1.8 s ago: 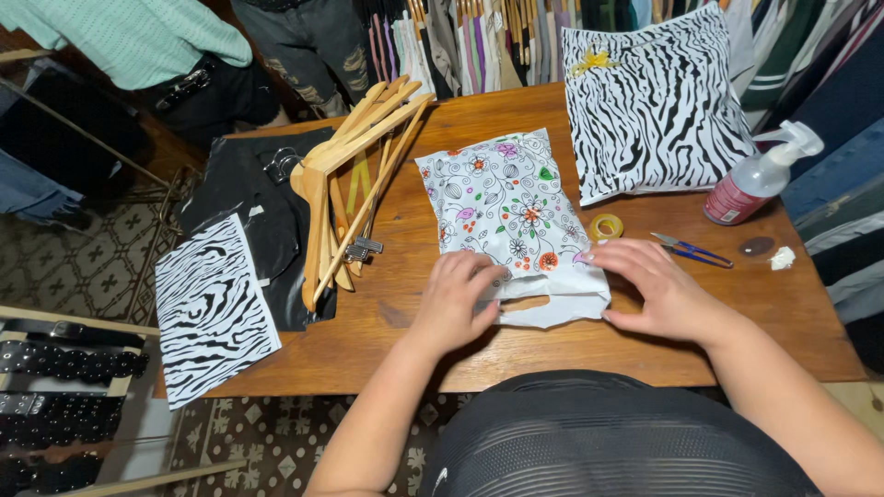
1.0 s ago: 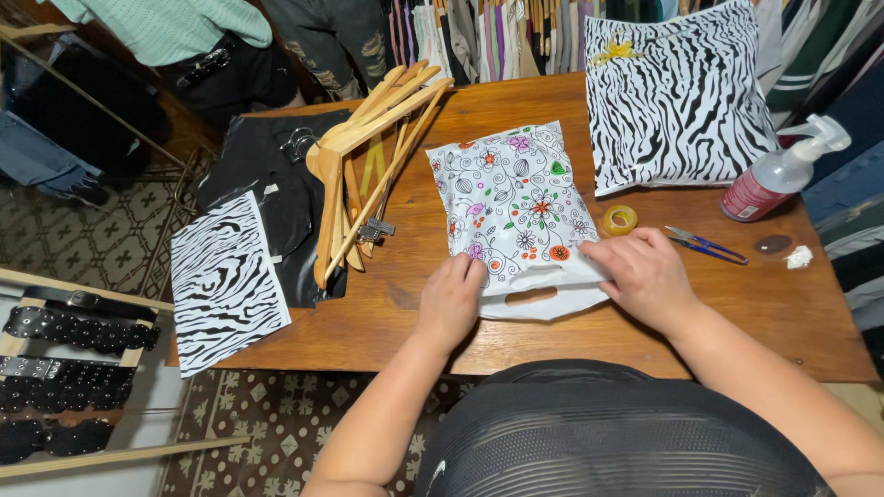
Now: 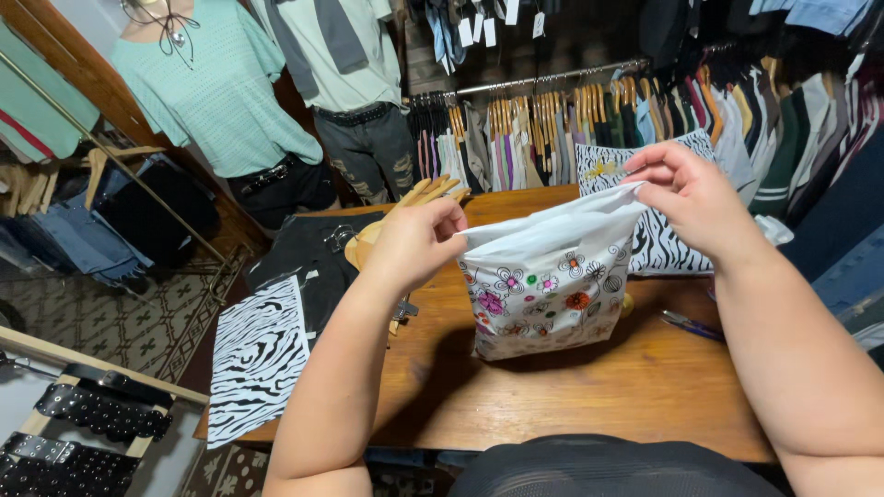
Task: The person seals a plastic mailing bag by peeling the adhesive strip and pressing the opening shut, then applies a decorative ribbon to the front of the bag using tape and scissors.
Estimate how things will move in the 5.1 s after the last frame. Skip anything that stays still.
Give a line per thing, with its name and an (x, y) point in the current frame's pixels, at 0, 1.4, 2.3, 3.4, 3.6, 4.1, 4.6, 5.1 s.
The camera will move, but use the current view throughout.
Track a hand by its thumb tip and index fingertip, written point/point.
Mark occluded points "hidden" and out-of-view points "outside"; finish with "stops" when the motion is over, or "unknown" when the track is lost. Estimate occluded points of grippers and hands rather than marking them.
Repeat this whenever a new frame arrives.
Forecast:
white floral plastic bag: (548, 280) (551, 285) (540, 278) (525, 278) (532, 269) (550, 272) (553, 268) (543, 273)
left hand: (461, 243)/(460, 239) (473, 212)/(493, 196) (469, 243)/(467, 237) (413, 221)/(409, 230) (425, 228)/(424, 234) (514, 269)/(510, 242) (504, 247)/(490, 247) (507, 245)/(490, 217)
right hand: (635, 192)/(625, 171) (620, 188)/(615, 158) (619, 179)/(610, 153) (617, 201)/(610, 162) (620, 181)/(636, 149) (638, 176)/(665, 151) (671, 217)/(736, 193) (552, 263)/(560, 259)

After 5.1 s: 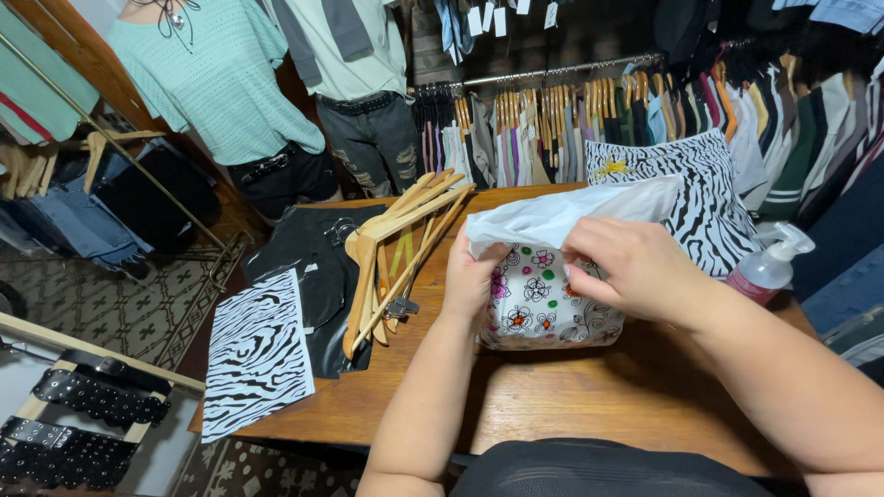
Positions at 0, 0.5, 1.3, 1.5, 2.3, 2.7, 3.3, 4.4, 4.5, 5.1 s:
left hand: (515, 243)/(498, 213) (513, 243)/(499, 216) (516, 249)/(502, 221) (517, 249)/(503, 223) (520, 251)/(506, 227) (515, 254)/(504, 224) (515, 256)/(502, 227) (524, 249)/(509, 232) (523, 248)/(507, 231) (530, 255)/(515, 238)
right hand: (563, 264)/(572, 260) (562, 240)/(562, 236) (558, 241)/(563, 231) (557, 245)/(562, 232) (556, 246)/(560, 220) (556, 245)/(558, 242) (558, 251)/(558, 248) (569, 264)/(577, 248) stops

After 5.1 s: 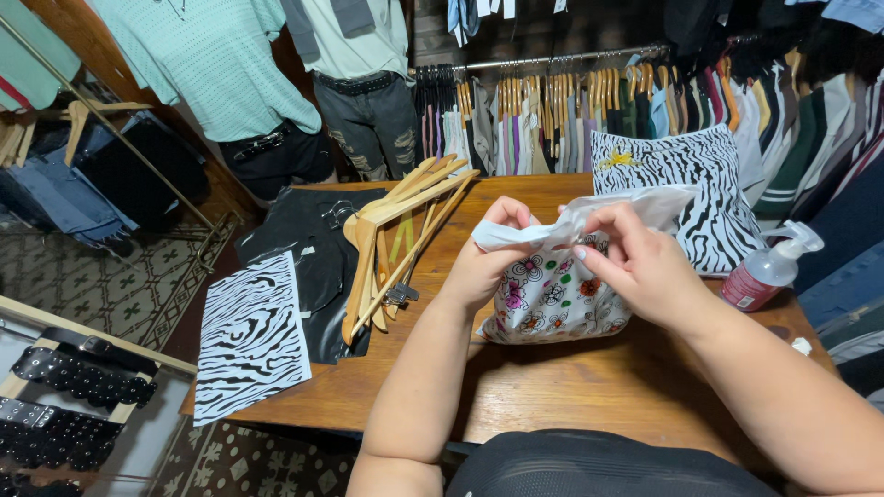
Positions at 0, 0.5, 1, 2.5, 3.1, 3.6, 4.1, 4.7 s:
white floral plastic bag: (559, 272) (560, 275) (564, 275) (569, 287) stops
left hand: (541, 245)/(525, 228) (543, 250)/(529, 231) (532, 245)/(521, 215) (570, 207)/(553, 193) (553, 308)/(545, 278) (561, 291)/(546, 266) (559, 287)/(552, 281) (565, 294)/(554, 286)
right hand: (583, 256)/(592, 234) (585, 260)/(588, 242) (590, 257)/(615, 253) (591, 263)/(608, 269) (580, 265)/(607, 276) (587, 271)/(612, 283) (584, 268)/(607, 275) (590, 277)/(580, 272)

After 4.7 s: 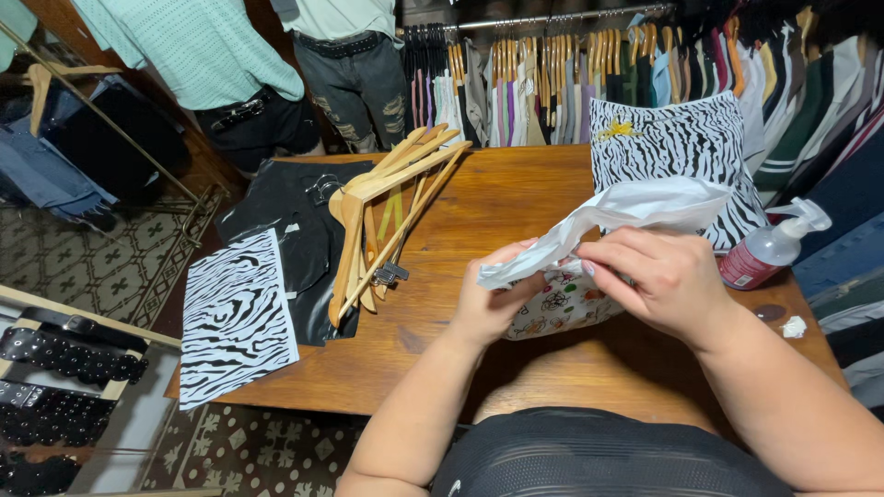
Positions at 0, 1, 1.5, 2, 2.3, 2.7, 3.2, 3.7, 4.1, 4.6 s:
white floral plastic bag: (569, 269) (565, 267) (574, 268) (574, 314) (534, 291) (527, 296) (523, 299) stops
left hand: (563, 276)/(551, 268) (547, 269)/(546, 253) (524, 279)/(514, 251) (505, 330)/(521, 311) (466, 248)/(481, 275) (528, 291)/(518, 260) (537, 311)/(525, 276) (537, 315)/(528, 279) (403, 225)/(404, 227) (398, 214)/(394, 219)
right hand: (590, 259)/(580, 253) (573, 260)/(573, 259) (622, 261)/(676, 199) (653, 290)/(650, 271) (613, 262)/(599, 246) (569, 319)/(577, 265) (539, 348)/(534, 299) stops

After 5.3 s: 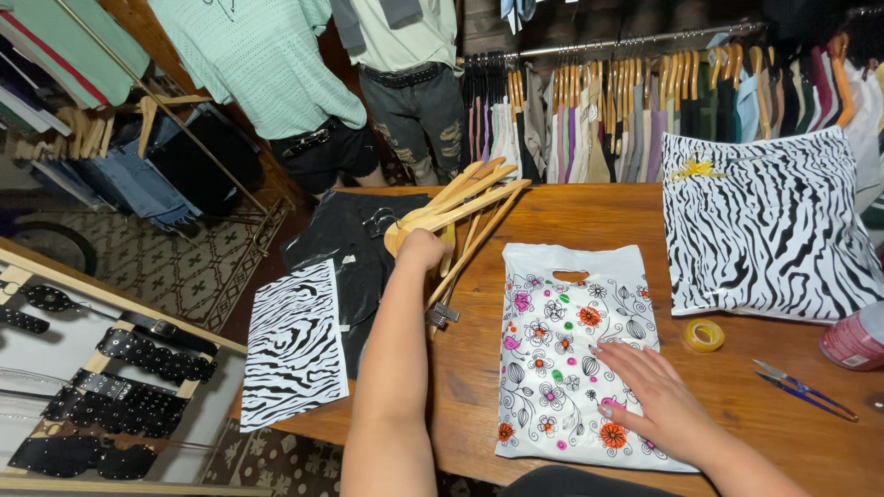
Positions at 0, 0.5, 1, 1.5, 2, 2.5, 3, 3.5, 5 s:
gold pull-bow ribbon: (447, 248) (604, 255) (642, 325) (608, 319) (615, 330) (611, 336) (626, 352) (628, 363) (616, 342)
left hand: (448, 254)/(438, 258) (546, 330)/(549, 327) (581, 332)/(586, 304) (599, 315)/(606, 311) (602, 321)/(613, 323) (598, 321)/(613, 331) (612, 334)/(619, 332) (610, 332)/(612, 331) (617, 325)/(621, 322)
right hand: (600, 409)/(592, 353) (602, 360)/(588, 327) (609, 300)/(588, 309) (627, 333)/(643, 297) (619, 341)/(615, 341) (624, 356)/(620, 349) (640, 341)/(623, 347) (659, 346)/(637, 340) (623, 326)/(619, 317)

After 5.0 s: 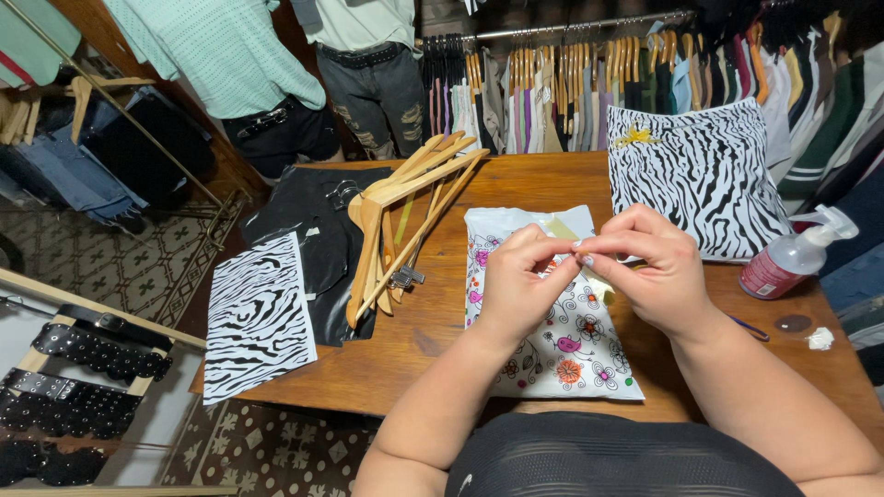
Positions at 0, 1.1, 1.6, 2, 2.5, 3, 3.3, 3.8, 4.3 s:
gold pull-bow ribbon: (577, 255) (586, 279) (584, 282) (583, 279) (566, 267) (561, 274) (584, 294) (585, 287) (590, 297)
left hand: (578, 254)/(581, 250) (579, 268)/(580, 269) (578, 272)/(576, 270) (576, 271)/(574, 269) (553, 266)/(557, 259) (550, 270)/(562, 267) (583, 288)/(575, 291) (573, 287)/(570, 286) (574, 290)/(574, 290)
right hand: (583, 254)/(579, 244) (665, 246)/(668, 243) (730, 256)/(742, 245) (732, 250)/(740, 243) (647, 193)/(649, 144) (601, 227)/(594, 212) (580, 261)/(567, 261) (604, 239)/(597, 265) (589, 244)/(572, 256)

